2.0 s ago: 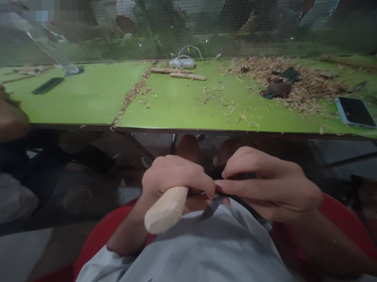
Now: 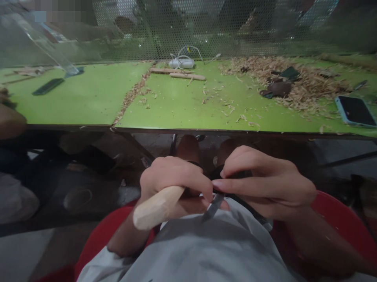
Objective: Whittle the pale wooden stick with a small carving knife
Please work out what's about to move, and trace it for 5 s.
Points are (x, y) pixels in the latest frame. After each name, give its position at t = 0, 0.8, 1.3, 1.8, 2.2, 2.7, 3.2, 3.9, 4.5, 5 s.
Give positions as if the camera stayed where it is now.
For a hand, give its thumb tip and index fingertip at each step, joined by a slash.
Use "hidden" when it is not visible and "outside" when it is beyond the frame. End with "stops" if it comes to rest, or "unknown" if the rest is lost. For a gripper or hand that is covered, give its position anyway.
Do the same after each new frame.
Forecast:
pale whittled wooden stick: (168, 199) (170, 195) (166, 195) (167, 195) (162, 192) (167, 185) (191, 202) (195, 207) (199, 205) (199, 206)
small carving knife: (220, 196) (220, 197) (220, 195) (220, 197) (222, 196) (244, 172) (260, 186) (274, 206) (260, 200) (257, 201)
left hand: (228, 204)/(209, 204) (228, 202)/(211, 202) (223, 196)/(208, 201) (224, 201)/(209, 202) (223, 204)/(207, 200) (229, 196)/(211, 189) (225, 187)/(210, 192) (215, 187)/(210, 199) (216, 183)/(210, 201) (216, 186)/(207, 206)
right hand: (236, 197)/(217, 194) (236, 192)/(218, 195) (233, 192)/(217, 194) (232, 192)/(217, 195) (234, 192)/(219, 196) (238, 170)/(236, 165) (225, 185)/(219, 184) (232, 189)/(227, 187) (228, 182)/(224, 184) (228, 186)/(224, 185)

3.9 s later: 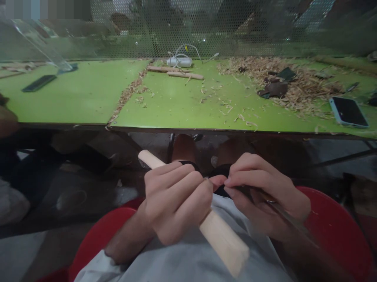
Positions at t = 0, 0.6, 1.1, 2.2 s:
pale whittled wooden stick: (193, 208) (197, 205) (198, 206) (200, 211)
small carving knife: (272, 205) (259, 199) stops
left hand: (213, 186)/(208, 199) (215, 182)/(208, 201) (215, 185)/(206, 206) (218, 188)/(221, 194)
right hand: (231, 188)/(225, 186) (227, 182)/(222, 184) (227, 185)/(223, 185) (229, 184)/(224, 190)

